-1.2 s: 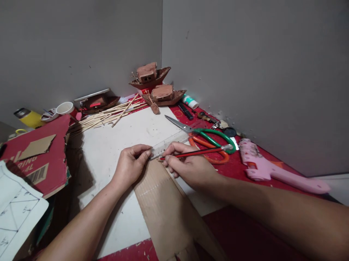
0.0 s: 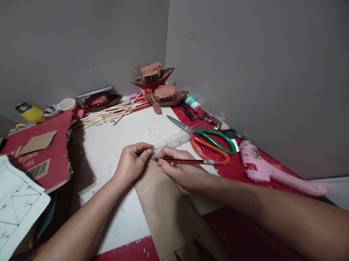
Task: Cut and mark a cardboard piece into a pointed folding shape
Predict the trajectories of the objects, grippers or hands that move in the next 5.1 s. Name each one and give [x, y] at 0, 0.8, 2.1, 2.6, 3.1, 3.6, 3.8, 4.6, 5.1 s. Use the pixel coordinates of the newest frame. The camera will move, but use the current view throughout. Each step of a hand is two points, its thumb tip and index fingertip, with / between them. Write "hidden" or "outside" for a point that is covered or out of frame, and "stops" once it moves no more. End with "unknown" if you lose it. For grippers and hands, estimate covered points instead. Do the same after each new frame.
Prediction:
clear plastic ruler: [170, 144] [171, 144] [174, 163] [170, 165] [170, 169] stops
red and black pencil: [184, 161] [184, 162] [263, 161] [262, 160] [258, 162] [256, 164] [256, 165] [242, 177] [206, 182]
left hand: [153, 151]/[156, 151] [153, 151]/[157, 151] [150, 175]/[148, 175] [140, 178]/[141, 178] [139, 180]/[140, 183] [140, 180]/[139, 184] [141, 179]/[139, 183] [141, 180]/[142, 184] [140, 181]/[143, 184]
right hand: [162, 161]/[159, 164] [162, 162]/[159, 165] [191, 156]/[192, 158] [191, 151]/[191, 156] [188, 155]/[188, 160] [185, 157]/[186, 161] [186, 159]/[187, 162] [179, 170]/[176, 174] [170, 186]/[167, 194]

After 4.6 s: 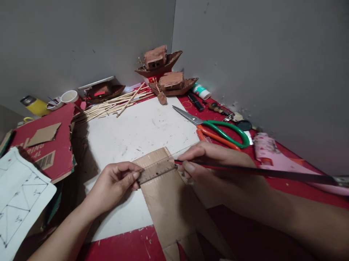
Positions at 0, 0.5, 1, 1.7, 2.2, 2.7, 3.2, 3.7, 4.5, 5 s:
clear plastic ruler: [173, 163] [173, 161] [172, 162] [172, 161] [172, 161] [171, 161] [171, 158] [174, 159] [188, 151] [192, 147]
red and black pencil: [256, 172] [213, 176] [205, 180] [205, 180] [204, 181] [202, 179] [257, 166] [272, 166] [322, 173] [325, 174]
left hand: [143, 173]/[145, 176] [142, 173]/[145, 176] [142, 174]/[146, 177] [141, 174]/[145, 177] [141, 173]/[145, 176] [143, 172]/[145, 175] [144, 172]/[145, 175] [146, 172]/[148, 175] [156, 170]/[155, 172] [166, 159]/[167, 159]
right hand: [184, 163]/[180, 168] [174, 179]/[170, 187] [169, 179]/[167, 186] [171, 181]/[169, 187] [169, 179]/[168, 186] [169, 178]/[168, 186] [183, 156]/[180, 157] [189, 153]/[183, 153] [207, 152]/[203, 153] [208, 150]/[203, 155]

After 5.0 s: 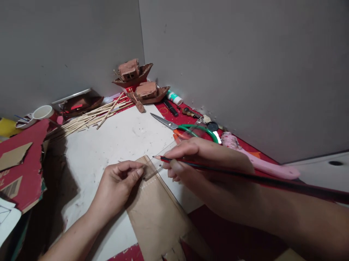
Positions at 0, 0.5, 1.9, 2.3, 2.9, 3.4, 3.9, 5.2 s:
clear plastic ruler: [164, 157] [167, 160] [163, 162] [163, 163] [164, 162] [165, 163] [157, 153] [153, 172]
red and black pencil: [251, 178] [247, 182] [192, 192] [190, 192] [190, 191] [190, 190] [220, 184] [205, 197]
left hand: [144, 170]/[146, 170] [148, 172]/[150, 175] [146, 171]/[156, 173] [145, 171]/[154, 174] [145, 171]/[154, 173] [145, 171]/[153, 173] [138, 165]/[141, 165] [123, 189]/[127, 188]
right hand: [171, 162]/[165, 167] [168, 166]/[163, 169] [156, 189]/[156, 196] [156, 187]/[156, 195] [156, 186]/[155, 195] [157, 186]/[156, 196] [160, 178]/[161, 186] [156, 191]/[151, 202]

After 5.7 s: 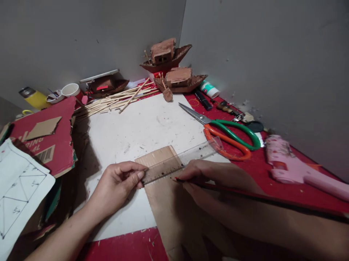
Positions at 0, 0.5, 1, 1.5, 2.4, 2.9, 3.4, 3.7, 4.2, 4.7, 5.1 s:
clear plastic ruler: [181, 161] [180, 160] [180, 160] [178, 160] [175, 154] [174, 153] [163, 130] [209, 148] [217, 123] [251, 106] [246, 109]
red and black pencil: [256, 197] [224, 204] [213, 198] [213, 198] [209, 197] [209, 196] [256, 182] [239, 181] [260, 146] [283, 139] [267, 140]
left hand: [148, 174]/[149, 173] [147, 173]/[150, 173] [147, 174]/[152, 175] [145, 172]/[151, 172] [144, 170]/[147, 169] [144, 170]/[147, 169] [137, 164]/[135, 160] [153, 195]/[157, 198] [178, 241]/[198, 224] [176, 233]/[185, 194] [162, 191]/[147, 154]
right hand: [186, 183]/[178, 189] [172, 190]/[164, 191] [169, 187]/[162, 189] [169, 186]/[163, 192] [168, 186]/[169, 195] [167, 186]/[166, 194] [190, 149]/[177, 152] [183, 161]/[172, 165] [203, 122]/[202, 128] [241, 102]/[227, 119] [240, 108]/[227, 123]

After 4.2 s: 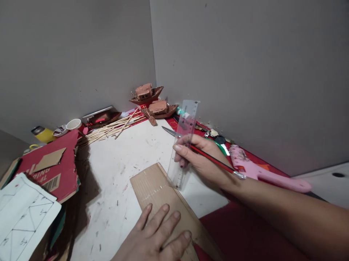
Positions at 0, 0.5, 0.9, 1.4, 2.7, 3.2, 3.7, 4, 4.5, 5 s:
clear plastic ruler: [183, 144] [195, 133] [193, 135] [241, 123] outside [167, 224] [172, 217] [174, 217] [173, 215] [171, 215]
red and black pencil: [210, 157] [217, 152] [210, 153] [264, 170] hidden hidden [211, 224] [213, 225] [216, 226] [213, 223]
cardboard piece with pointed cuts: [166, 212] [166, 212] [171, 219] [158, 187] [176, 203] stops
left hand: [177, 257]/[190, 234] [172, 247]/[174, 205] [156, 205]/[141, 173] [123, 195]/[114, 204] outside outside/[153, 256] outside/[153, 232] outside/[152, 231] stops
right hand: [173, 144]/[176, 147] [187, 132]/[187, 141] [186, 136]/[186, 144] [228, 135]/[201, 141] unknown

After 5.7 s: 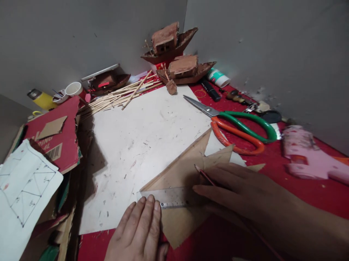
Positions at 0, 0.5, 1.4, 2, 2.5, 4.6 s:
clear plastic ruler: [182, 197] [182, 198] [183, 197] [183, 197] [180, 200] [174, 200]
red and black pencil: [237, 213] [233, 210] [240, 215] [241, 216] [280, 219] [185, 182]
right hand: [205, 197]/[193, 194] [208, 191]/[195, 196] [204, 197]/[194, 194] [204, 196]/[194, 192] outside/[226, 257] [164, 189]/[164, 206]

